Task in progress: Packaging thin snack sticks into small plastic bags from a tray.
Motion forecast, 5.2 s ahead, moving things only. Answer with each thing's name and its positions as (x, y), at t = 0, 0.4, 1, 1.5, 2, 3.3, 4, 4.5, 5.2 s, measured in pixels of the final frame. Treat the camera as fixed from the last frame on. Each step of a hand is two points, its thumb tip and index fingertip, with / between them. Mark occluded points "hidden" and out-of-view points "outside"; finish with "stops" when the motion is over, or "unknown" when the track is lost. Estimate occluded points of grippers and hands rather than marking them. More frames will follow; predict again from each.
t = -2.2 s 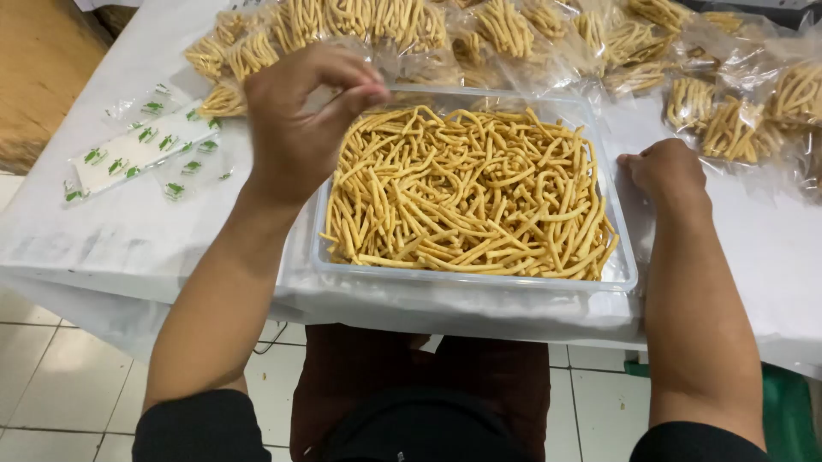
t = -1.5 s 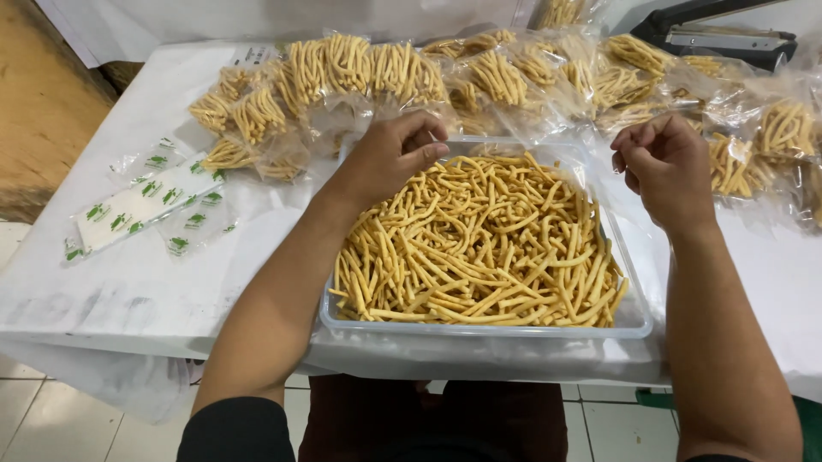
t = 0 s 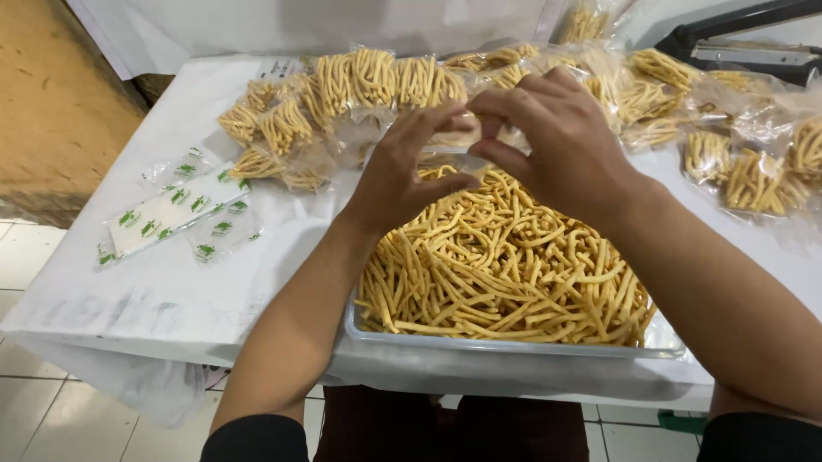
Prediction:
small clear plastic bag: (456, 154) (446, 172) (456, 182) (446, 187) (434, 125) (446, 131) (456, 139) (457, 144) (445, 127)
thin yellow snack stick: hidden hidden hidden hidden hidden (485, 86) (461, 137) hidden hidden
left hand: (481, 188)/(467, 109) (465, 154)/(459, 127) (461, 144)/(457, 132) (457, 147)/(443, 154) (424, 123)/(413, 116) (439, 135)/(432, 128) (447, 142)/(449, 136) (452, 145)/(442, 152) (434, 123)/(431, 125)
right hand: (469, 150)/(470, 111) (473, 148)/(477, 139) (477, 157)/(469, 127) (471, 152)/(469, 151) (427, 231)/(431, 221) (509, 67)/(522, 79) (481, 132)/(487, 121) (477, 158)/(478, 147) (413, 228)/(392, 216)

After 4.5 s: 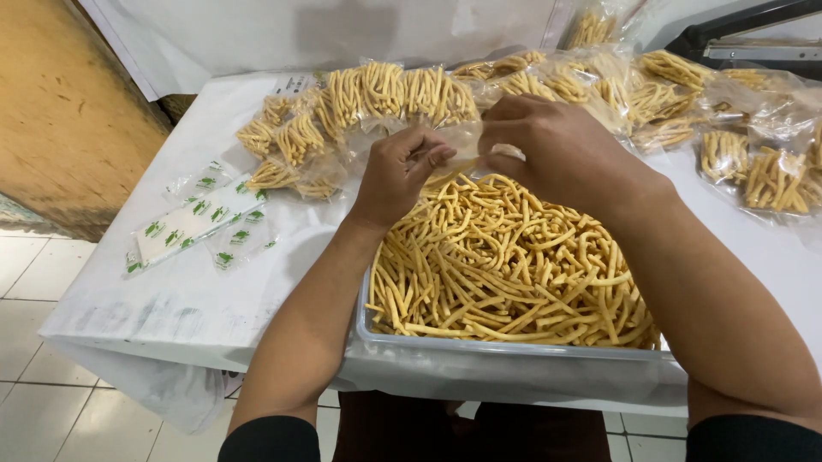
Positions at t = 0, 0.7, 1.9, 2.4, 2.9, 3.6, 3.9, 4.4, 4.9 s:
small clear plastic bag: (460, 151) (448, 136) (458, 141) (456, 143) (454, 136) (456, 150) (454, 153) (450, 137) (450, 135)
thin yellow snack stick: hidden hidden (504, 108) (469, 130) (532, 71) (461, 154) hidden hidden hidden
left hand: (454, 153)/(445, 160) (437, 132)/(434, 134) (447, 145)/(438, 146) (446, 142)/(446, 140) (431, 132)/(425, 133) (449, 148)/(444, 150) (442, 139)/(448, 140) (433, 130)/(433, 130) (432, 128)/(430, 127)
right hand: (480, 165)/(481, 154) (419, 235)/(399, 224) (509, 98)/(503, 71) (497, 108)/(501, 103) (580, 41)/(579, 45) (479, 146)/(479, 138) (476, 140)/(468, 137) (438, 221)/(429, 217) (452, 192)/(449, 195)

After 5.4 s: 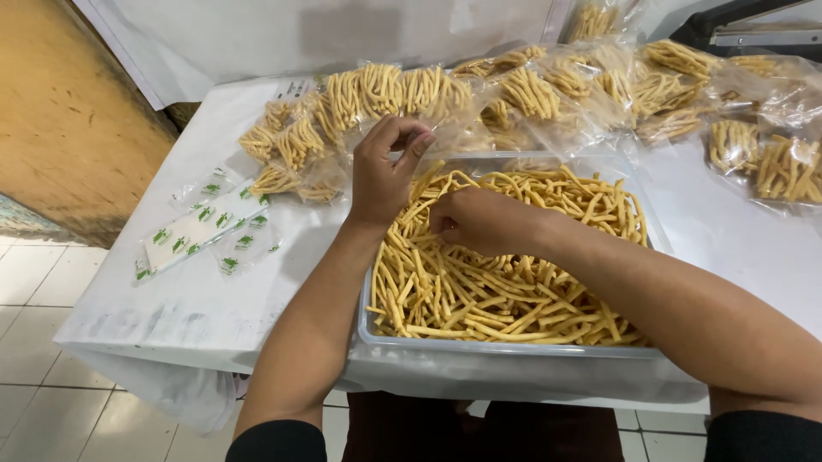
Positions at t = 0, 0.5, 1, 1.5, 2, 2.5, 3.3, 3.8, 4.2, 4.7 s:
small clear plastic bag: (455, 133) (450, 133) (453, 140) (455, 143) (452, 153) (450, 134) (446, 136) (451, 146) (448, 149) (444, 154)
thin yellow snack stick: hidden (530, 68) (478, 107) (472, 125) hidden hidden hidden hidden hidden hidden
thin yellow snack stick: hidden hidden hidden hidden hidden hidden (514, 94) (469, 126) (454, 134) hidden
right hand: (437, 239)/(439, 237) (570, 38)/(578, 38) (512, 89)/(514, 82) (500, 103)/(497, 96) (462, 155)/(468, 152) (447, 222)/(441, 223) (557, 65)/(563, 60) (500, 109)/(500, 99) (478, 118)/(482, 112) (458, 151)/(458, 147)

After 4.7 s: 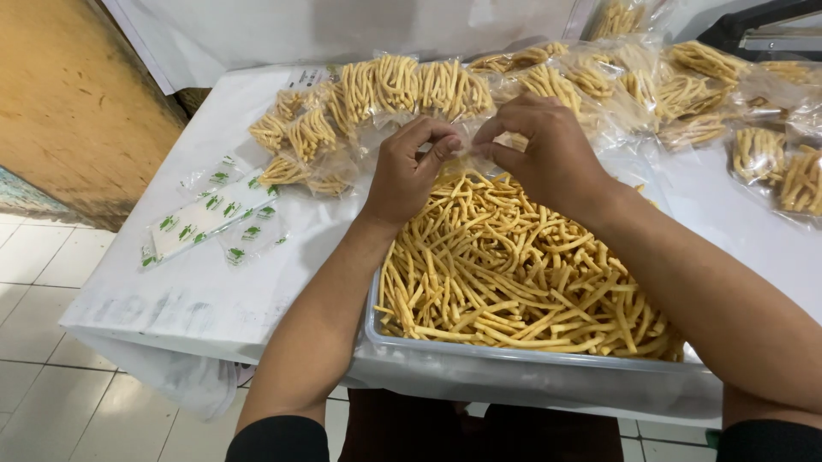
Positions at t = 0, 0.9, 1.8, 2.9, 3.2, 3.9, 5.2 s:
small clear plastic bag: (462, 154) (466, 132) (471, 129) (459, 151) (461, 137) (465, 130) (468, 140)
left hand: (458, 135)/(463, 136) (447, 126)/(438, 128) (452, 135)/(443, 135) (453, 133)/(451, 140) (447, 127)/(439, 132) (445, 125)/(437, 129) (453, 138)/(447, 136)
right hand: (477, 151)/(477, 147) (461, 227)/(440, 221) (555, 58)/(574, 52) (462, 158)/(478, 158) (527, 129)/(530, 140) (456, 205)/(449, 199) (537, 101)/(515, 92)

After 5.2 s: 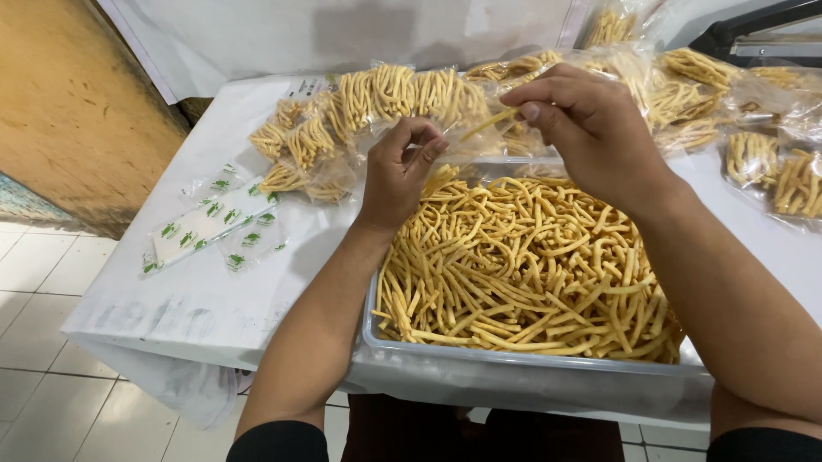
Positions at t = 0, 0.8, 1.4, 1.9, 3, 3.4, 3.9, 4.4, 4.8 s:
small clear plastic bag: (460, 146) (454, 163) (447, 137) (448, 138) (459, 143) (455, 156) (447, 143) (427, 133) (413, 132)
thin yellow snack stick: (488, 123) (454, 151) hidden hidden hidden hidden hidden hidden hidden
thin yellow snack stick: hidden hidden hidden hidden (504, 118) (460, 147) hidden hidden hidden
left hand: (445, 144)/(439, 142) (442, 137)/(443, 145) (425, 124)/(425, 129) (427, 129)/(420, 133) (444, 142)/(438, 141) (453, 146)/(447, 154) (421, 124)/(417, 130) (401, 121)/(405, 128) (387, 120)/(391, 127)
right hand: (525, 107)/(503, 99) (468, 150)/(466, 143) (458, 211)/(448, 209) (459, 220)/(457, 216) (528, 98)/(530, 89) (474, 141)/(481, 131) (504, 103)/(514, 101) (452, 204)/(428, 185) (439, 200)/(436, 189)

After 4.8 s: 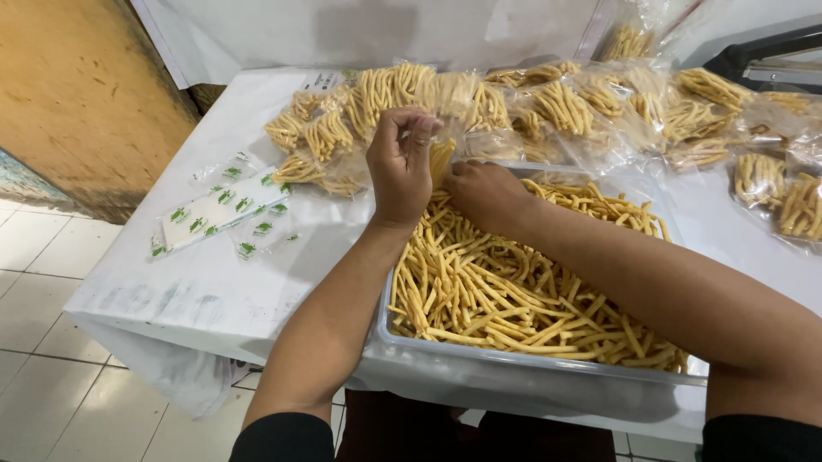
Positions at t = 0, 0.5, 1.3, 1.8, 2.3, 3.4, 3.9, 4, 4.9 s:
small clear plastic bag: (447, 131) (461, 133) (488, 153) (486, 159) (499, 174) (488, 155) (495, 153) stops
thin yellow snack stick: hidden (497, 178) (513, 135) hidden hidden hidden hidden hidden hidden
thin yellow snack stick: hidden hidden hidden hidden hidden hidden (568, 99) (569, 101) (597, 87)
left hand: (422, 117)/(424, 125) (437, 118)/(437, 128) (482, 143)/(474, 147) (482, 146)/(476, 150) (486, 147)/(476, 148) (484, 145)/(469, 149) (488, 154)/(478, 157) stops
right hand: (456, 202)/(453, 190) (510, 196)/(503, 198) (553, 116)/(525, 114) (487, 153)/(485, 146) (515, 125)/(531, 125) (536, 190)/(526, 184) (576, 88)/(607, 78) (578, 88)/(607, 76) (634, 66)/(657, 72)

